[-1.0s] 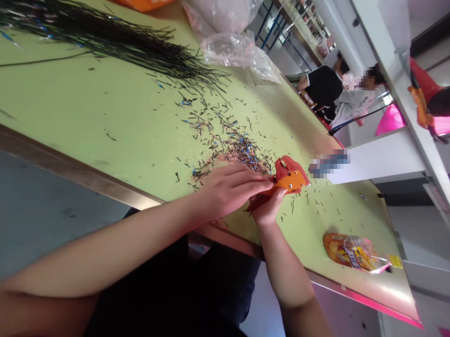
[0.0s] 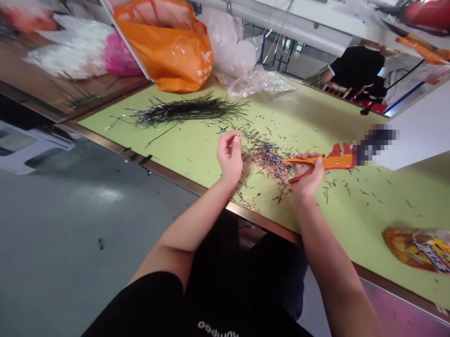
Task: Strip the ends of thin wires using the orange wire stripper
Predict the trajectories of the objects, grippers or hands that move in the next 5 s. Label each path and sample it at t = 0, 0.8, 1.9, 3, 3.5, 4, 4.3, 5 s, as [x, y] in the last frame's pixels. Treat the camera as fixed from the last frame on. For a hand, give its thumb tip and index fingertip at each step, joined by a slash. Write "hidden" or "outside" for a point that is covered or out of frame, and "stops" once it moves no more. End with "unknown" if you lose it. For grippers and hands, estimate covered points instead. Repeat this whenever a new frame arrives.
orange wire stripper: [330, 161] [332, 157] [320, 156] [314, 155] [313, 155] [313, 155] stops
thin black wire: [236, 137] [206, 130] [168, 120] hidden hidden hidden hidden hidden
left hand: [240, 138]/[240, 133] [204, 124]/[209, 123] [183, 130]/[184, 128] [177, 133]/[171, 126] [173, 136]/[165, 130] unknown
right hand: [319, 156]/[312, 158] [327, 153]/[317, 155] [313, 155]/[304, 157] [305, 153]/[299, 157] [305, 153]/[299, 156] [304, 152]/[300, 156] [303, 153]/[299, 156] [300, 149]/[296, 156]

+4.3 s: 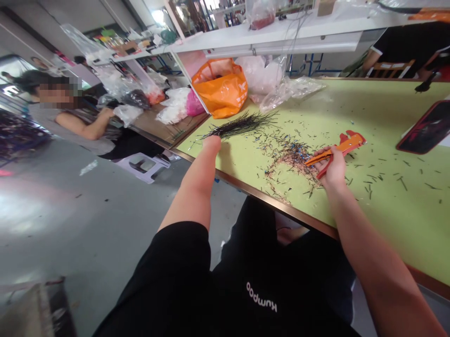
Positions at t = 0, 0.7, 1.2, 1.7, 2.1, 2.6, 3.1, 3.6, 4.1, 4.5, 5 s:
orange wire stripper: [342, 147] [340, 145] [327, 145] [336, 144] [339, 144] stops
thin black wire: hidden [241, 127] [274, 144] [283, 156] [281, 167] [282, 164] [284, 164] [284, 164] stops
left hand: [222, 146]/[218, 142] [238, 129]/[239, 126] [266, 146]/[270, 145] [272, 160]/[276, 158] [268, 205]/[275, 200] [262, 224]/[260, 225] [264, 225]/[265, 227] [284, 199]/[288, 197] [268, 224]/[271, 221] [263, 219]/[262, 218] [273, 230]/[273, 232]
right hand: [332, 146]/[327, 150] [328, 143]/[324, 150] [315, 145]/[310, 149] [318, 144]/[321, 150] [320, 146]/[323, 149] stops

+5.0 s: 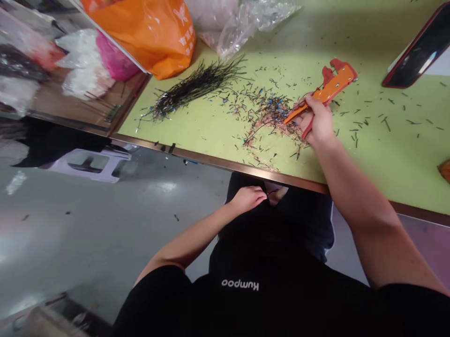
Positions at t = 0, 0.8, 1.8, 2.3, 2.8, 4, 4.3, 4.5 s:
orange wire stripper: [329, 90] [327, 92] [323, 92] [326, 91] [322, 93] [337, 91] [319, 104] [322, 102]
thin black wire: [266, 121] [279, 151] [277, 148] [277, 144] [304, 74] [296, 107] [294, 112] [296, 108]
left hand: [264, 198]/[264, 200] [301, 207]/[299, 196] [267, 133]/[266, 132] [305, 117]/[296, 111] [280, 94]/[290, 92] [290, 108]/[296, 109] [291, 112]/[296, 117] [294, 113]/[299, 116]
right hand: [307, 94]/[310, 100] [316, 88]/[311, 107] [304, 93]/[304, 106] [306, 94]/[302, 108] [305, 93]/[297, 108] [317, 88]/[315, 98] [305, 99]/[302, 107] [307, 99]/[303, 108]

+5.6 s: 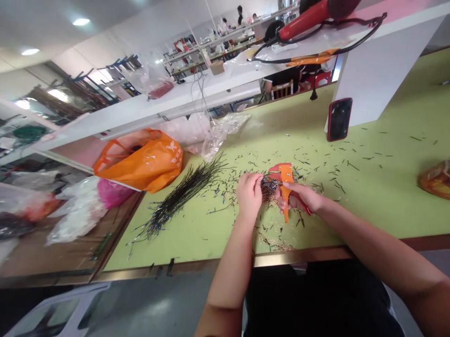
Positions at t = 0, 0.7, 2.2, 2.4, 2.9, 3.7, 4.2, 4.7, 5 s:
orange wire stripper: [285, 182] [283, 185] [294, 175] [280, 172] [268, 167] [279, 174] [301, 170] [295, 179] [287, 181]
thin black wire: [267, 174] [268, 177] [276, 187] hidden hidden hidden hidden [270, 178] [268, 178]
left hand: [259, 176]/[263, 177] [262, 177]/[264, 181] [291, 193]/[282, 203] [285, 189]/[277, 199] [275, 181]/[269, 192] [282, 186]/[273, 190] [258, 177]/[265, 181] [263, 177]/[266, 175] [263, 177]/[263, 176]
right hand: [282, 183]/[278, 197] [276, 188]/[279, 200] [285, 181]/[276, 182] [311, 155]/[287, 163] [357, 136]/[306, 137] [276, 190]/[270, 173] [287, 175]/[283, 178] [281, 181]/[286, 194] [278, 188]/[277, 195]

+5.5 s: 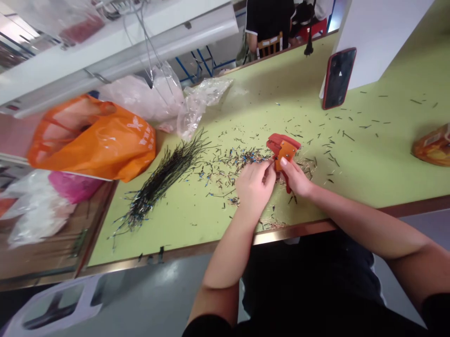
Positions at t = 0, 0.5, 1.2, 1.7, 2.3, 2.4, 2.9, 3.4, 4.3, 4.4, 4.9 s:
orange wire stripper: [284, 154] [294, 156] [294, 153] [283, 157] [278, 162] stops
thin black wire: [273, 162] [277, 159] [278, 161] [261, 153] [258, 154] [258, 154] [258, 152] [259, 153] [258, 155] [258, 155] [254, 157]
left hand: [271, 165]/[273, 164] [275, 169]/[278, 167] [275, 168]/[279, 169] [255, 155]/[257, 156] [252, 156]/[256, 156] [251, 157]/[256, 155] [250, 157]/[254, 154] [253, 157]/[254, 156] [250, 159]/[254, 157] stops
right hand: [279, 159]/[269, 171] [290, 155]/[276, 164] [291, 151]/[278, 168] [287, 143]/[277, 175] [280, 150]/[273, 184] [279, 152]/[272, 184] [278, 153]/[271, 182] [277, 153]/[271, 180] [271, 158]/[273, 181] [270, 158]/[273, 182] [267, 163]/[275, 181]

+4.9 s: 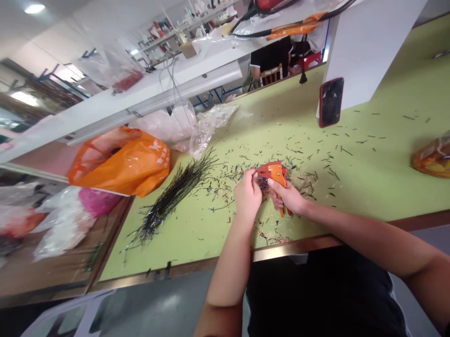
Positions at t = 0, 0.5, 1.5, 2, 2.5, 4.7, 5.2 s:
orange wire stripper: [276, 178] [311, 161] [290, 172] [289, 170] hidden [257, 176] [251, 183]
thin black wire: [257, 172] [209, 171] [276, 177] [274, 176] [277, 175] hidden hidden
left hand: [253, 175]/[256, 173] [212, 171]/[220, 174] [272, 183]/[275, 183] [270, 183]/[274, 182] [272, 185]/[277, 185] [241, 162]/[257, 170] [239, 167]/[249, 168]
right hand: [268, 178]/[277, 195] [302, 158]/[297, 180] [293, 171]/[274, 181] [285, 174]/[273, 179] unknown

